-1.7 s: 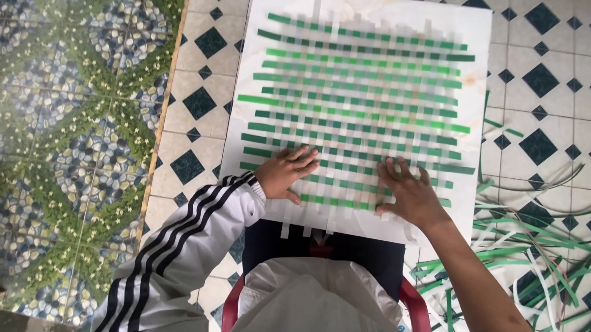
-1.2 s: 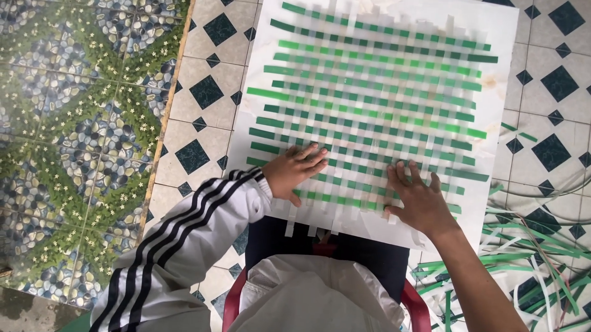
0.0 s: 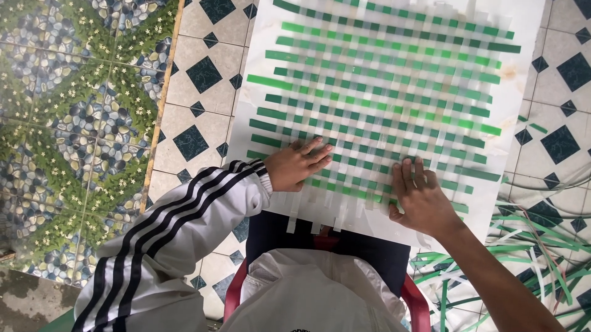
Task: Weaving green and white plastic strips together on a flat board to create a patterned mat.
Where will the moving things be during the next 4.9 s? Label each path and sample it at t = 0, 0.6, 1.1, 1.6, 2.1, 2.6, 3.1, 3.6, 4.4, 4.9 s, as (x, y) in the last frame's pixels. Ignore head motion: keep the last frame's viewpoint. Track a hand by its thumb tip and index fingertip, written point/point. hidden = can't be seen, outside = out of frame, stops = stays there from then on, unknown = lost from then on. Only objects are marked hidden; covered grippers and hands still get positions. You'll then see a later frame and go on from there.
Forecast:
woven green and white strip mat: (374, 107) (370, 100) (366, 97) (370, 99) (378, 103) stops
left hand: (298, 182)/(329, 159) (291, 184)/(300, 156) (297, 181)/(292, 162) (298, 183)/(290, 165) (297, 190)/(303, 149) (298, 184)/(302, 152) (297, 182)/(305, 132) (298, 183)/(311, 135) (306, 183)/(316, 137) (316, 151)/(320, 120)
right hand: (391, 206)/(395, 165) (376, 196)/(376, 183) (375, 202)/(378, 180) (379, 203)/(387, 184) (382, 205)/(390, 166) (380, 200)/(386, 170) (377, 206)/(389, 152) (375, 206)/(384, 154) (372, 211)/(378, 158) (362, 176)/(375, 135)

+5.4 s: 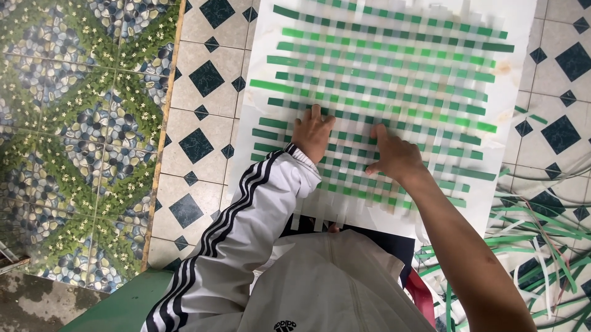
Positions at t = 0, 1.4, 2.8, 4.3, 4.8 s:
left hand: (321, 136)/(327, 127) (327, 121)/(338, 114) (411, 167)/(404, 140) (405, 154)/(400, 123) (335, 128)/(328, 114)
right hand: (364, 175)/(373, 140) (368, 174)/(375, 126) (420, 148)/(423, 138) (416, 133)/(420, 123) (417, 134)/(421, 125)

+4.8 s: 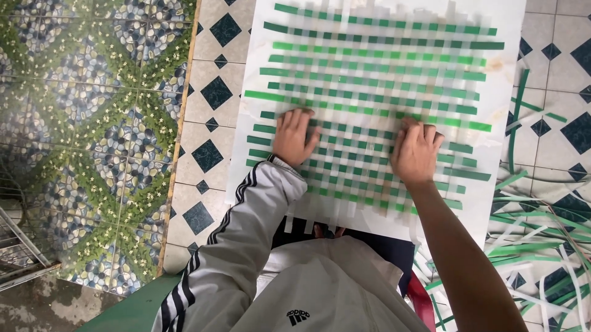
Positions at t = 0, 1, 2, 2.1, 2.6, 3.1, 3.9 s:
left hand: (320, 130)/(312, 117) (332, 136)/(323, 105) (327, 124)/(315, 92) (327, 123)/(316, 92) (329, 123)/(318, 91) (330, 122)/(318, 92) (326, 120)/(314, 100)
right hand: (402, 133)/(405, 124) (392, 132)/(393, 115) (391, 122)/(418, 99) (390, 121)/(416, 100) (383, 124)/(425, 98) (382, 124)/(413, 100) (384, 121)/(412, 104)

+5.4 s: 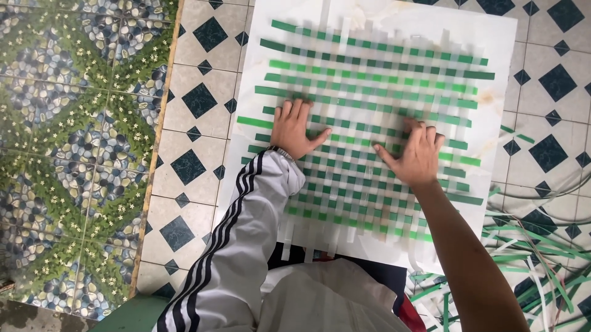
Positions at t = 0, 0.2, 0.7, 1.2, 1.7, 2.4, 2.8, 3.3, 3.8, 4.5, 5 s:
left hand: (330, 130)/(311, 106) (331, 132)/(312, 112) (332, 133)/(313, 91) (334, 134)/(320, 94) (341, 124)/(322, 96) (338, 120)/(317, 102) (337, 120)/(321, 93) (337, 120)/(335, 75) (343, 113)/(331, 79) (343, 115)/(332, 76) (349, 104)/(335, 60)
right hand: (377, 147)/(407, 121) (378, 146)/(407, 123) (382, 146)/(418, 110) (387, 127)/(426, 103) (394, 125)/(425, 105) (401, 117)/(418, 107) (401, 115)/(421, 104) (392, 115)/(416, 85) (387, 120)/(410, 86) (387, 118)/(412, 89) (380, 102)/(413, 67)

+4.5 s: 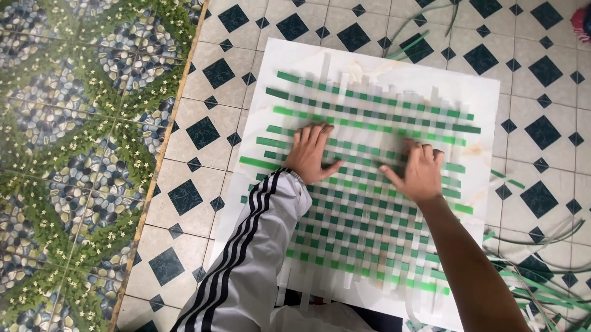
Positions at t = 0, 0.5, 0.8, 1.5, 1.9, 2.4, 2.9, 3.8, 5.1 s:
left hand: (342, 163)/(332, 127) (347, 153)/(335, 113) (348, 154)/(340, 113) (354, 149)/(341, 113) (353, 148)/(339, 119) (352, 143)/(341, 103) (350, 138)/(335, 97) (350, 139)/(337, 112) (352, 143)/(342, 99)
right hand: (383, 167)/(406, 143) (377, 153)/(407, 124) (372, 151)/(401, 122) (371, 151)/(400, 120) (374, 151)/(402, 123) (373, 151)/(404, 117) (379, 140)/(413, 110) (374, 154)/(397, 127) (370, 150)/(398, 113)

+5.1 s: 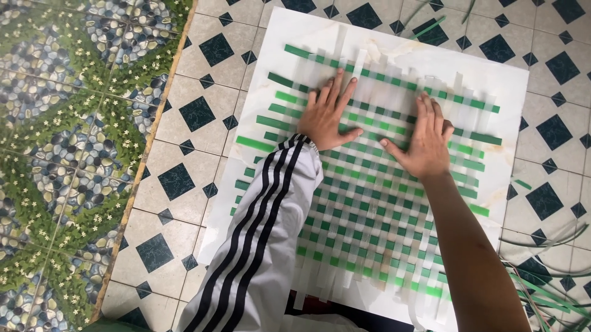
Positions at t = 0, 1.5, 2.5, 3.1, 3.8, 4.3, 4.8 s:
woven green and white strip mat: (365, 170) (364, 177) (364, 179) (363, 177) (364, 196) stops
left hand: (361, 130)/(354, 78) (364, 116)/(352, 83) (361, 113)/(351, 94) (370, 168)/(356, 134) (405, 224)/(395, 168) unknown
right hand: (382, 139)/(418, 97) (389, 128)/(431, 97) (391, 123)/(414, 111) (396, 125)/(417, 114) (505, 331)/(500, 312) (491, 329)/(491, 311) outside/(513, 323)

